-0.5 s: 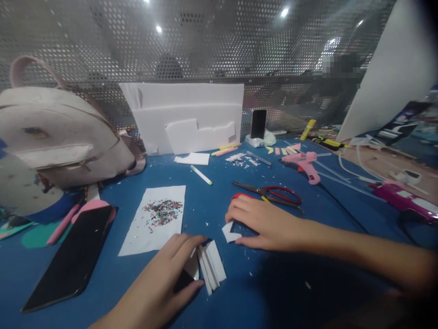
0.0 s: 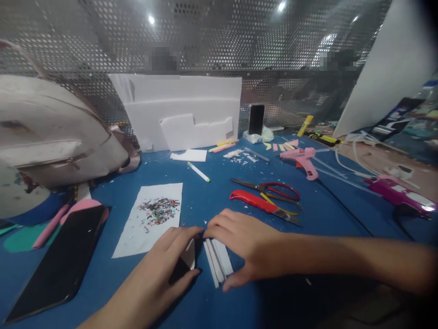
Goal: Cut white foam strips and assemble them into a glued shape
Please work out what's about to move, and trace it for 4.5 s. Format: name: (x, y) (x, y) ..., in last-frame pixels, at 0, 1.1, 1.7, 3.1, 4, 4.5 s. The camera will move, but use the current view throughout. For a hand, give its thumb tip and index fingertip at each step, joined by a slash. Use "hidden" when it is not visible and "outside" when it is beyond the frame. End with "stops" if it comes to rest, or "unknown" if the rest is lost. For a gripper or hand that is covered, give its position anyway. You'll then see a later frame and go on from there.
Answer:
curved white foam piece: (190, 255) (190, 288) (185, 276) hidden hidden hidden
long white foam strip: (211, 264) (203, 261) (202, 262) (191, 288) stops
long white foam strip: (217, 261) (210, 248) (211, 243) (217, 243) (234, 250) (210, 277)
left hand: (190, 265)/(202, 233) (190, 273)/(197, 250) (184, 269)/(192, 241) (200, 296)/(199, 275) (194, 290)/(200, 271) (197, 291)/(203, 270)
right hand: (221, 288)/(206, 238) (216, 278)/(197, 232) (217, 273)/(200, 227) (223, 272)/(205, 231) (233, 270)/(226, 237) (225, 256)/(231, 241)

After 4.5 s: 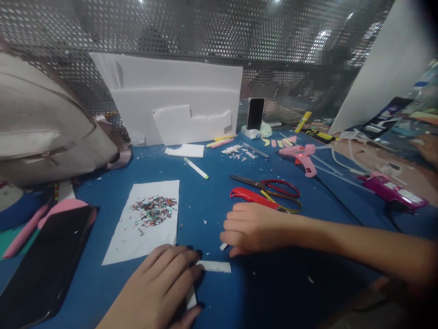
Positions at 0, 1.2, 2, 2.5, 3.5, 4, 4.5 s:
short white foam strip: hidden (226, 209) (218, 212) (213, 214) stops
white foam strip: hidden (248, 228) (249, 238) stops
left hand: (200, 299)/(205, 275) (194, 288)/(203, 286) (194, 293)/(202, 289) (196, 288)/(203, 284) (195, 291)/(203, 288) stops
right hand: (227, 258)/(233, 241) (217, 217)/(222, 219) (206, 230)/(210, 230) (206, 256)/(204, 249) (223, 190)/(222, 190) (212, 248)/(215, 240) (225, 168)/(227, 170)

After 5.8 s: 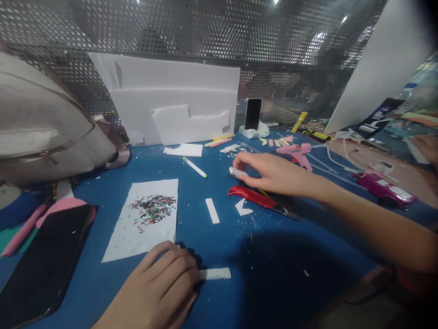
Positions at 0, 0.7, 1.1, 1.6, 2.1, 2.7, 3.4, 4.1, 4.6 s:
long white foam strip: (214, 273) (214, 273) (214, 273) (214, 273) (214, 273) (214, 273) (214, 273) (200, 275) (201, 268)
white foam strip: (239, 174) (236, 137) (234, 140) (219, 253) (229, 222) stops
left hand: (193, 279)/(205, 277) (192, 283)/(204, 282) (194, 282)/(206, 280) (192, 282)/(203, 280) (192, 281)/(206, 279) (191, 282)/(204, 281) (169, 262)/(184, 247) (158, 257)/(177, 246) (161, 252)/(180, 241)
right hand: (240, 176)/(239, 173) (237, 139)/(238, 140) (234, 144)/(229, 139) (221, 260)/(222, 248) (249, 201)/(252, 204) (243, 160)/(239, 161) (228, 275)/(216, 252) (205, 285)/(196, 268) (208, 267)/(191, 267)

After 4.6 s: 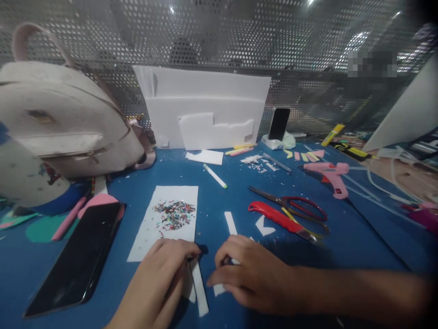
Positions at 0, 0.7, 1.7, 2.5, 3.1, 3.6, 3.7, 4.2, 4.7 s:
curved white foam piece: (190, 287) (189, 292) (191, 292) (191, 291) (191, 293) (183, 296) (183, 295) (183, 294) (184, 298)
long white foam strip: (199, 287) (201, 309) (207, 306) (208, 298) (208, 298) (208, 298) (208, 298) (207, 299) (219, 289)
long white foam strip: (220, 289) (219, 289) (219, 289) (219, 289) (221, 279) (197, 307) (198, 305) (193, 302) (195, 294)
left hand: (183, 265)/(201, 257) (181, 267)/(197, 250) (183, 269)/(201, 264) (181, 269)/(199, 259) (182, 273)/(201, 271) (182, 274)/(188, 294) (176, 273)/(187, 284) (170, 272)/(183, 272) (187, 270)/(191, 270)
right hand: (227, 289)/(209, 285) (208, 320)/(198, 284) (220, 310)/(209, 296) (227, 317)/(224, 271) (227, 264)/(219, 258) (203, 284)/(194, 282) (202, 278)/(192, 275) outside/(191, 271) outside/(203, 272)

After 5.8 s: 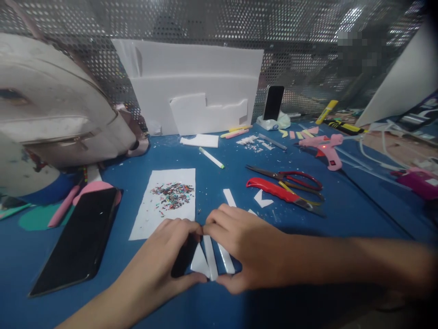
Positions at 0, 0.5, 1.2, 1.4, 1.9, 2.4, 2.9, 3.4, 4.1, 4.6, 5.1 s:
long white foam strip: (225, 256) (226, 252) (220, 246) (223, 252) stops
white foam strip: (252, 212) (252, 212) (252, 212) (252, 212) (243, 224) (242, 223) (208, 237) (200, 237) (200, 239) (198, 241) (197, 243)
left hand: (202, 274)/(200, 238) (202, 271)/(201, 239) (200, 272)/(200, 237) (201, 272)/(201, 237) (200, 274)/(205, 238) (197, 264)/(207, 236) (203, 252)/(205, 237) (192, 239)/(193, 242) (190, 242)/(190, 246) (192, 244)/(193, 247) (193, 245)/(195, 248)
right hand: (220, 279)/(210, 241) (222, 283)/(207, 237) (219, 273)/(205, 219) (234, 203)/(231, 189) (248, 226)/(250, 225) (255, 225)/(242, 224) (227, 243)/(211, 244) (214, 240)/(214, 239) (213, 232)/(214, 237) (207, 234)/(207, 238) (207, 241)/(209, 243)

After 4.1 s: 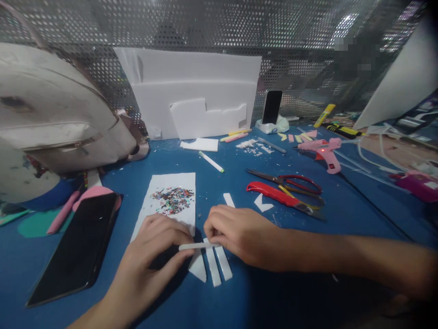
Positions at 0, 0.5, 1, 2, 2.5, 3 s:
white foam strip: (200, 246) (198, 248) (196, 250) (198, 248) (206, 273) (205, 275)
left hand: (190, 248)/(190, 253) (192, 250)/(193, 253) (193, 252)/(195, 255) (190, 249)/(191, 254) (193, 270)/(199, 272) (192, 273)/(201, 273)
right hand: (213, 238)/(214, 243) (207, 240)/(207, 244) (207, 247)/(209, 249) (210, 242)/(211, 240) (211, 236)/(216, 237) (211, 233)/(217, 233)

